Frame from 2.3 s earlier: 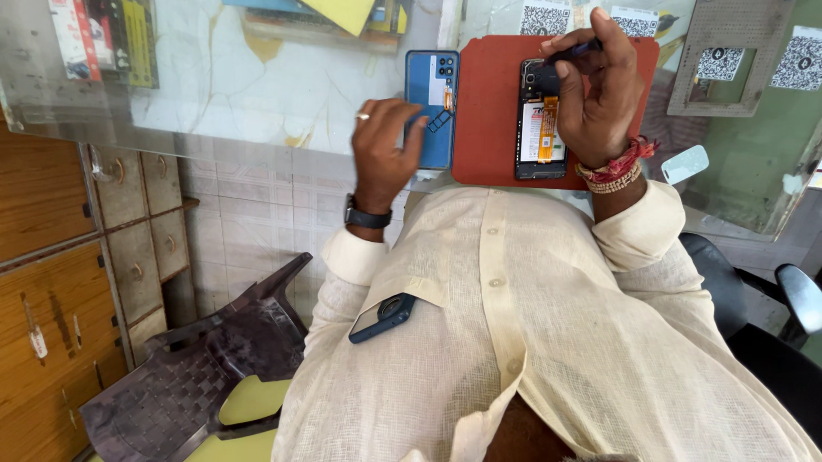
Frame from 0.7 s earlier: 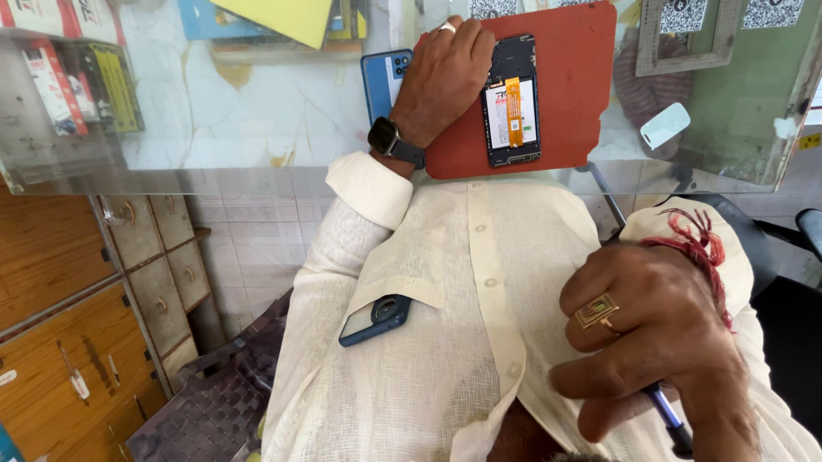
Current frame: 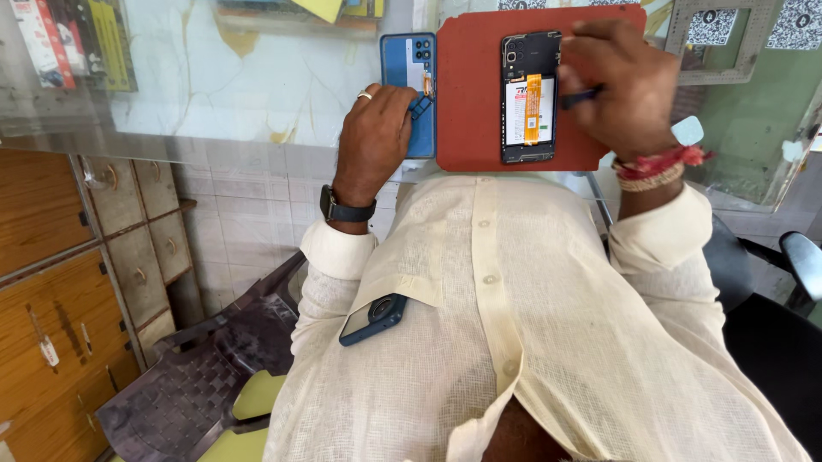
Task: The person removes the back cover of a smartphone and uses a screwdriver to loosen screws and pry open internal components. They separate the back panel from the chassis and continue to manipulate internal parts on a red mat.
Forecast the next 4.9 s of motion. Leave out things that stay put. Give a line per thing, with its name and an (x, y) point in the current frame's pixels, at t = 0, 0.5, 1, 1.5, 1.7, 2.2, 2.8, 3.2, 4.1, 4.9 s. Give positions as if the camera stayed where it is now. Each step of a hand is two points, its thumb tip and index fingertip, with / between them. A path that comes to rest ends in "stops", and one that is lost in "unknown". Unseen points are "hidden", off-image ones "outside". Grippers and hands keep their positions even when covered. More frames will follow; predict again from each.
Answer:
small blue and black screwdriver: (578, 96) (530, 89) (533, 96) (558, 82) (555, 81) (544, 100) (647, 19) (563, 87) (543, 107) (535, 82)
left hand: (408, 110)/(413, 99) (511, 75)/(510, 53) (521, 73)/(523, 38) (515, 62)/(520, 36) (515, 61)/(519, 39) (516, 64)/(518, 43) (514, 66)/(512, 57) (518, 68)/(520, 54) (522, 71)/(523, 55) (518, 63)/(531, 35)
right hand: (569, 73)/(574, 55) (537, 76)/(542, 49) (536, 57)/(549, 46) (547, 70)/(553, 35) (552, 66)/(557, 35) (543, 62)/(565, 64) (624, 27)/(638, 12) (560, 76)/(564, 58) (555, 67)/(550, 33) (540, 82)/(534, 47)

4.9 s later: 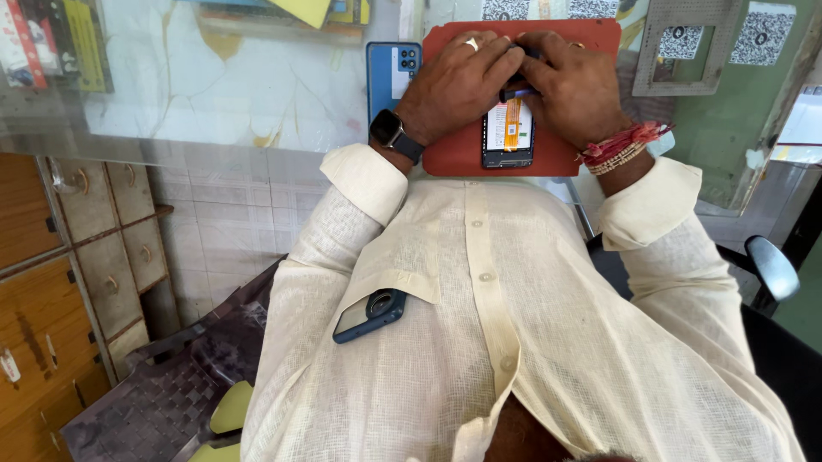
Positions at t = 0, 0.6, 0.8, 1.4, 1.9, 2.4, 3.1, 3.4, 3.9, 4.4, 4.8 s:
opened black smartphone with orange ribbon cable: (509, 109) (500, 105) (500, 103) (498, 112) (502, 124) (501, 110) (509, 97) (506, 94) (509, 98) (488, 94) (507, 97)
small blue and black screwdriver: (518, 92) (500, 101) (497, 107) (511, 101) (522, 96) (564, 117) (545, 90) (520, 114) (529, 141) (534, 110) (531, 125)
black motherboard cover with copper patch: (505, 60) (498, 62) (502, 58) (492, 72) (515, 76) (501, 65) (502, 56) (498, 58) (498, 63) (480, 47) (494, 61)
left hand: (502, 74)/(514, 48) (481, 54)/(498, 17) (479, 54)/(488, 24) (476, 60)/(473, 63) (499, 80)/(527, 32) (500, 92)/(515, 26) (505, 88)/(505, 21) (513, 83)/(505, 19) (503, 91)/(505, 24) (460, 58)/(479, 10) (498, 81)/(496, 21)
right hand: (523, 93)/(518, 59) (504, 81)/(514, 54) (508, 78)/(515, 69) unknown

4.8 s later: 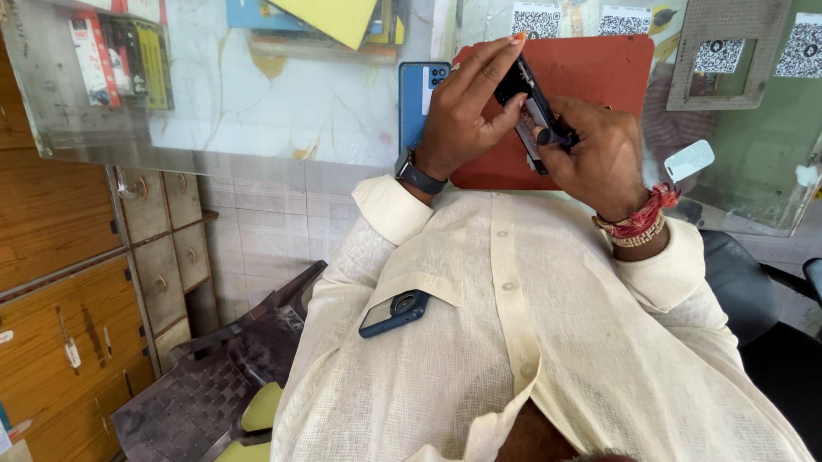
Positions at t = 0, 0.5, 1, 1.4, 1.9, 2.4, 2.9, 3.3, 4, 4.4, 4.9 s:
opened black smartphone with orange ribbon cable: (529, 110) (530, 120) (531, 122) (529, 123) (530, 132) (530, 140) (530, 145) stops
small blue and black screwdriver: (552, 137) (576, 115) (575, 117) (563, 124) (557, 135) (548, 111) (533, 122) (633, 118) (571, 162) (569, 164) (565, 166)
black motherboard cover with copper patch: (516, 77) (520, 79) (524, 81) (521, 85) (524, 89) (526, 94) stops
left hand: (521, 96)/(517, 40) (509, 94)/(507, 46) (513, 99)/(512, 58) (510, 105)/(515, 52) (522, 118)/(528, 62) (520, 129)/(534, 67) (515, 122)/(541, 67) (518, 126)/(536, 76) stops
right hand: (544, 133)/(546, 104) (546, 128)/(542, 114) (547, 130)/(542, 118) (536, 133)/(546, 132) (538, 140)/(544, 131) (544, 112)/(547, 102) (543, 126)/(550, 107) (650, 104)/(617, 116) (558, 151)/(570, 147) (554, 153)/(564, 150) (550, 154)/(560, 150)

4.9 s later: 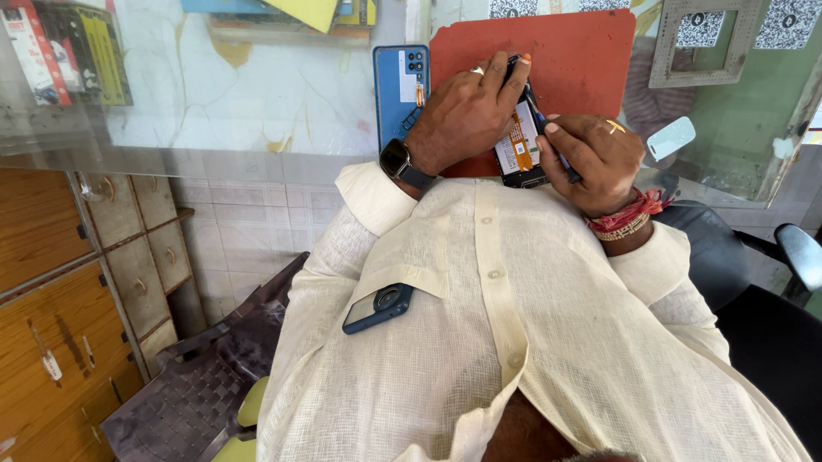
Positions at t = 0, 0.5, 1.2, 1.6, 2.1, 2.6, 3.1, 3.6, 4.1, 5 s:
opened black smartphone with orange ribbon cable: (519, 126) (519, 124) (520, 124) (519, 123) (525, 124) (527, 126) (526, 114) (607, 75) (592, 77) (554, 86)
small blue and black screwdriver: (555, 145) (554, 148) (555, 148) (554, 147) (559, 137) (558, 123) (562, 103) (651, 63) (630, 72) (596, 78)
black motherboard cover with copper patch: (511, 74) (512, 73) (515, 71) (515, 71) (516, 73) (520, 78) (498, 30) (408, 114) (400, 126) hidden
left hand: (510, 104)/(519, 55) (510, 109)/(520, 56) (512, 92)/(524, 51) (512, 93)/(523, 53) (512, 104)/(526, 55) (518, 92)/(534, 47) (496, 39)/(498, 20) (416, 114)/(408, 100) (508, 106)/(495, 98) (462, 93)/(452, 88)
right hand: (539, 133)/(549, 129) (544, 141)/(543, 124) (542, 141)/(549, 129) (541, 142)/(547, 130) (556, 139)/(555, 112) (565, 129)/(568, 113) (564, 118)/(571, 91) (645, 74)/(659, 54) (622, 82)/(637, 62) (591, 91)/(604, 72)

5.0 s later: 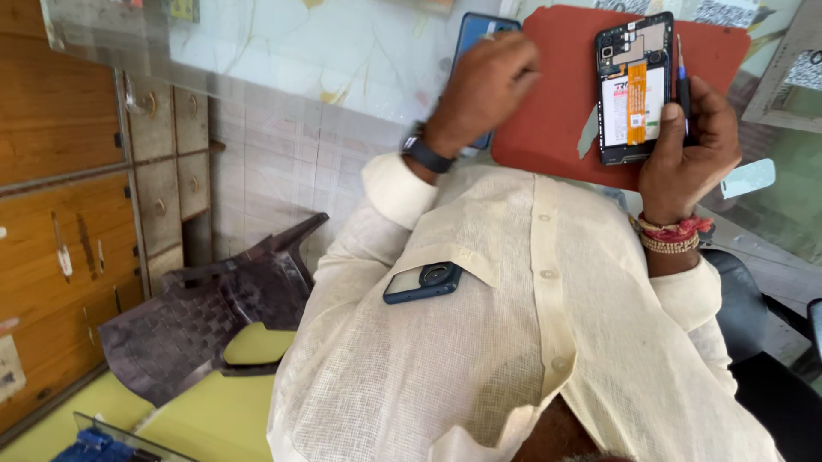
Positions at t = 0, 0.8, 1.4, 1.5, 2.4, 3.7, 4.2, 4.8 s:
opened black smartphone with orange ribbon cable: (635, 90) (602, 67) (602, 67) (602, 67) (602, 67) (602, 67) (602, 67) (601, 57)
small blue and black screwdriver: (683, 90) (721, 86) (691, 71) (678, 60) (758, 93) (578, 39) (729, 0) (740, 97)
black motherboard cover with copper patch: hidden (465, 98) (488, 55) stops
left hand: (538, 77)/(529, 69) (465, 119)/(473, 65) (547, 124)/(556, 85) (548, 129)/(557, 94) (529, 115)/(529, 88) (453, 86)/(427, 54) (449, 85)/(426, 57) (584, 127)/(585, 115)
right hand: (675, 102)/(694, 85) (717, 99)/(727, 88) (589, 131)/(666, 86) (574, 130)/(660, 76) (749, 79)/(739, 77) (578, 39)/(590, 31) outside (723, 94)/(821, 69)

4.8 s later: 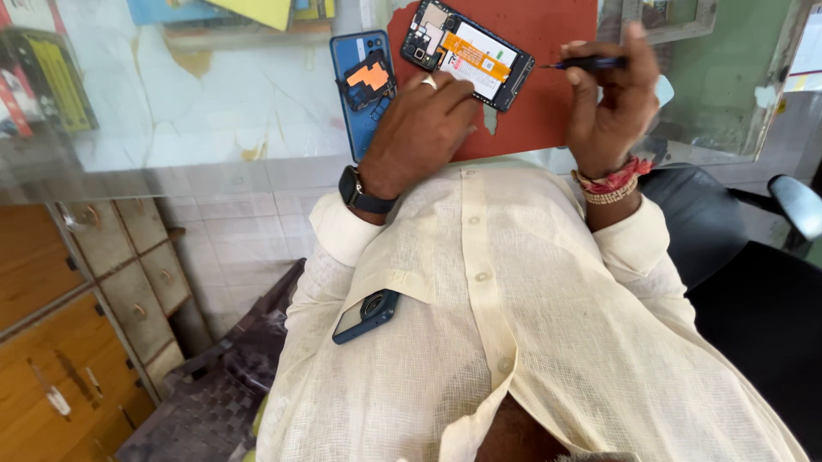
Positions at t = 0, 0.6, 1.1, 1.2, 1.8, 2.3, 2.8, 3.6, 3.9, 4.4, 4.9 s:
opened black smartphone with orange ribbon cable: (467, 54) (470, 51) (476, 53) (481, 56) (465, 67) (463, 72) (459, 64) (462, 63) (477, 76) (493, 53) (498, 54)
small blue and black screwdriver: (586, 63) (567, 57) (561, 57) (576, 56) hidden hidden hidden hidden hidden hidden hidden
left hand: (468, 126)/(466, 115) (474, 134)/(469, 116) (477, 142)/(471, 123) (480, 143)/(475, 123) (492, 142)/(488, 124) (488, 146)/(483, 129) (484, 139)/(478, 122) (485, 135)/(480, 119) (497, 147)/(498, 124) (498, 141)/(501, 109) (501, 143)/(506, 101)
right hand: (575, 62)/(636, 22) (560, 56)/(594, 23) (571, 61)/(572, 32) (576, 68)/(584, 34) (547, 82)/(565, 34) (547, 90)/(570, 47) (557, 79)/(588, 25) (567, 71)/(592, 20) (575, 86)/(596, 34) (583, 60)/(596, 21) (587, 61)/(595, 27)

